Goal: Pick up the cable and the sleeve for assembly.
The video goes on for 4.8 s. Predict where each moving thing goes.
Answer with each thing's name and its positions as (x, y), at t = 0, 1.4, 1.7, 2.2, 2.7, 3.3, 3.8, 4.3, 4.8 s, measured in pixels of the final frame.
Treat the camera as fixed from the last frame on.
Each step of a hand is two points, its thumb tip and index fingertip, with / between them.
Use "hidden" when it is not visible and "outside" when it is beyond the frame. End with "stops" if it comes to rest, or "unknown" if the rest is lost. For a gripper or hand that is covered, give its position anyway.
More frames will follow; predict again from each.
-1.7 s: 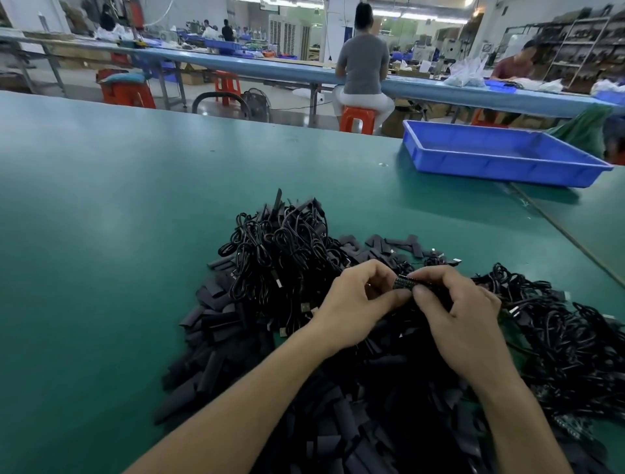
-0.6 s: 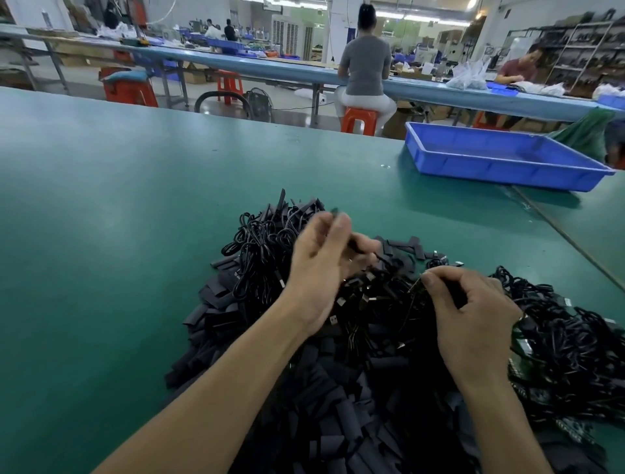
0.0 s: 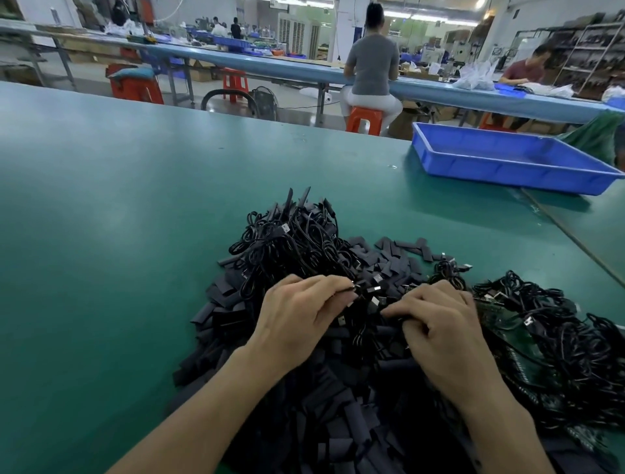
black USB cable with small circuit board: (350, 298) (343, 301) (346, 305) (346, 308) (346, 310) (347, 318) (351, 320) (355, 310) (355, 315)
black sleeve: hidden (370, 295) (374, 303) (380, 309) (382, 311) (381, 320) (383, 322) (388, 313) (381, 315)
left hand: (351, 289)/(349, 284) (334, 289)/(350, 284) (338, 294)/(355, 291) (337, 294)/(355, 297) (339, 295)/(355, 297) (345, 300)/(350, 299) (349, 303)/(355, 305) (349, 297)/(345, 301) (352, 298)/(345, 313)
right hand: (405, 316)/(384, 314) (380, 305)/(369, 284) (376, 306)/(365, 293) (365, 316)/(367, 297) (367, 315)/(367, 297) (365, 329)/(364, 306) (369, 332)/(363, 309) (377, 313)/(373, 304) (363, 323)/(365, 303)

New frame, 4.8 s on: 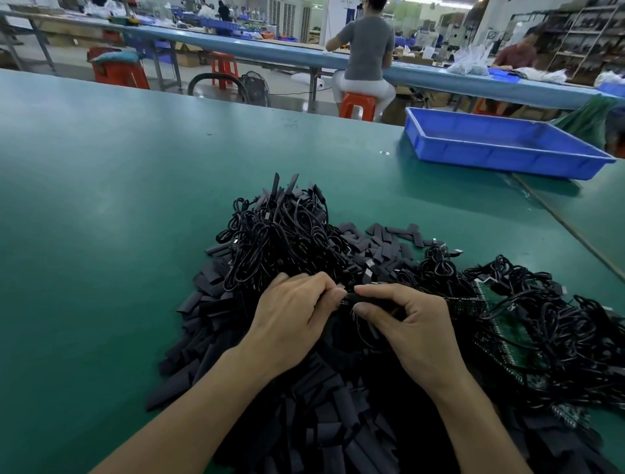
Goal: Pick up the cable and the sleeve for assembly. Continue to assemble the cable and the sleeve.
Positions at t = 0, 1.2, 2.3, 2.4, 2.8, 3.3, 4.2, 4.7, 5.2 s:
black USB cable with small circuit board: (345, 301) (351, 296) (346, 301) (344, 295) (340, 295) (338, 274) (315, 253) (294, 243) hidden
black sleeve: (371, 301) (380, 298) (373, 300) (367, 290) (357, 284) (383, 268) (334, 191) hidden hidden
circuit board strip with attached black cables: (450, 296) (450, 296) (450, 296) (450, 296) (450, 296) (450, 296) (435, 281) (434, 286) (437, 292)
left hand: (342, 285)/(335, 300) (346, 293)/(347, 298) (348, 298)/(350, 303) (347, 295)/(348, 301) (348, 294)/(343, 306) (332, 271)/(327, 265) (321, 195)/(316, 162) (405, 291)/(395, 290) (403, 294)/(399, 299)
right hand: (353, 309)/(355, 289) (369, 295)/(364, 287) (354, 307)/(358, 279) (360, 295)/(373, 271) (357, 299)/(369, 264) (395, 272)/(400, 270) (418, 283)/(405, 253) (405, 283)/(408, 257) (407, 286)/(412, 277)

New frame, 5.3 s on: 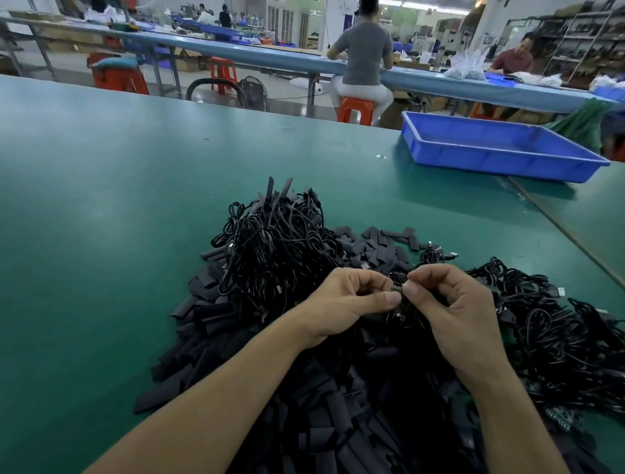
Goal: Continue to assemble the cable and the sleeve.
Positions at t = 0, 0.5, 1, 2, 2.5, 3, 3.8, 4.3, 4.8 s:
black USB cable with small circuit board: (393, 291) (339, 254) (333, 281) (339, 288) (339, 285) (342, 288) (342, 286) (344, 291) (344, 299)
black sleeve: hidden hidden hidden hidden (359, 290) (368, 310) (378, 290) (379, 297) (377, 305)
left hand: (397, 298)/(392, 300) (344, 234)/(347, 241) (329, 282)/(343, 254) (336, 291)/(342, 275) (342, 294)/(338, 279) (343, 295)/(345, 283) (335, 290)/(342, 271) (335, 294)/(344, 276) (339, 299)/(349, 281)
right hand: (403, 289)/(407, 281) (395, 295)/(386, 284) (341, 321)/(350, 299) (351, 301)/(344, 298) (364, 290)/(359, 275) (338, 314)/(338, 294) (368, 296)/(369, 276) (361, 304)/(366, 277) (361, 313)/(359, 286)

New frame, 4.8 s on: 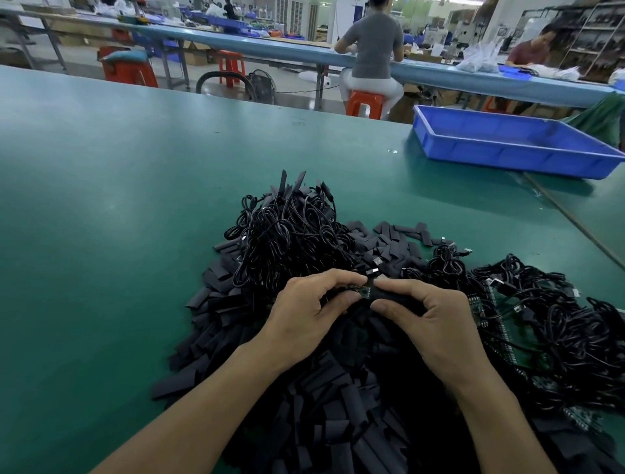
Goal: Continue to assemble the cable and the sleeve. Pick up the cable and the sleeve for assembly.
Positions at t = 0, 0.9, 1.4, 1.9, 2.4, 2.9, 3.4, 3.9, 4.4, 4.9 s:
black USB cable with small circuit board: (357, 293) (359, 297) (360, 299) (356, 294) (350, 290) (355, 283) (310, 228) (305, 249) (305, 249) hidden
black sleeve: (393, 299) (392, 299) (392, 299) (383, 283) (369, 278) (401, 266) (334, 165) hidden hidden hidden
black USB cable with small circuit board: hidden hidden hidden hidden hidden hidden hidden hidden (411, 284) (407, 299)
circuit board strip with attached black cables: (459, 291) (459, 291) (459, 291) hidden hidden hidden (430, 297) (432, 292) (444, 290) (443, 300)
left hand: (353, 293)/(364, 275) (354, 286)/(355, 301) (356, 292)/(356, 304) (354, 287)/(355, 306) (350, 284)/(356, 298) (356, 280)/(356, 276) (311, 172)/(314, 197) (316, 184)/(307, 151) (424, 293)/(416, 285) (417, 313)/(409, 306)
right hand: (376, 307)/(374, 280) (374, 306)/(372, 283) (376, 301)/(372, 287) (373, 289)/(394, 262) (372, 293)/(381, 260) (419, 265)/(427, 252) (417, 294)/(407, 307) (430, 294)/(418, 285) (432, 289)/(431, 274) (414, 297)/(415, 296)

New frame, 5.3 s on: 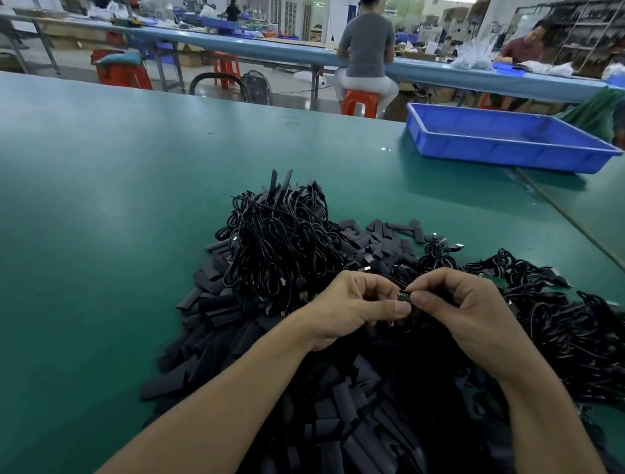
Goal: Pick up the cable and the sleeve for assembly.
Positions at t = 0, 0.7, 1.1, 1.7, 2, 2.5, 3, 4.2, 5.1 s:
black USB cable with small circuit board: (399, 297) (397, 274) (388, 268) (335, 246) (313, 256) (351, 285) (349, 284) (347, 283) (353, 286)
circuit board strip with attached black cables: (435, 298) (456, 271) (438, 273) (493, 258) (439, 290) (445, 283) (445, 283) hidden hidden
left hand: (407, 308)/(401, 305) (388, 261)/(390, 265) (378, 249)/(374, 254) (300, 215)/(305, 215) (293, 189)/(315, 171) (354, 275)/(356, 277) (355, 276)/(345, 272) (347, 273)/(352, 271) (352, 276)/(356, 275)
right hand: (410, 296)/(406, 289) (471, 242)/(476, 240) (421, 269)/(425, 278) (505, 226)/(497, 242) (429, 285)/(413, 264) (377, 303)/(375, 295) (373, 300)/(375, 309) (383, 279)/(389, 281) (374, 291)/(376, 272)

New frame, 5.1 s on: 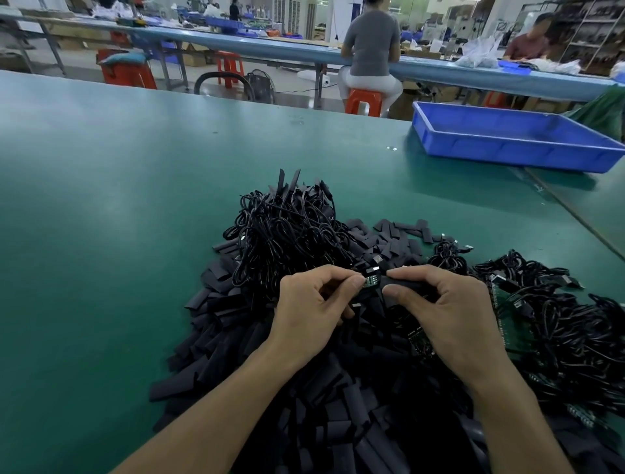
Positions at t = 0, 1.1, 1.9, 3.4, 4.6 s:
black USB cable with small circuit board: (363, 286) (367, 295) (368, 291) (360, 291) (297, 233)
black sleeve: (400, 285) (402, 296) (407, 293) (375, 275) (307, 170)
left hand: (362, 276)/(366, 276) (366, 285)/(373, 288) (365, 291)/(362, 293) (360, 289)/(362, 302) (291, 177)/(291, 191)
right hand: (385, 292)/(387, 273) (379, 307)/(380, 282) (387, 298)/(385, 280) (376, 286)/(386, 256) (414, 364)/(402, 315)

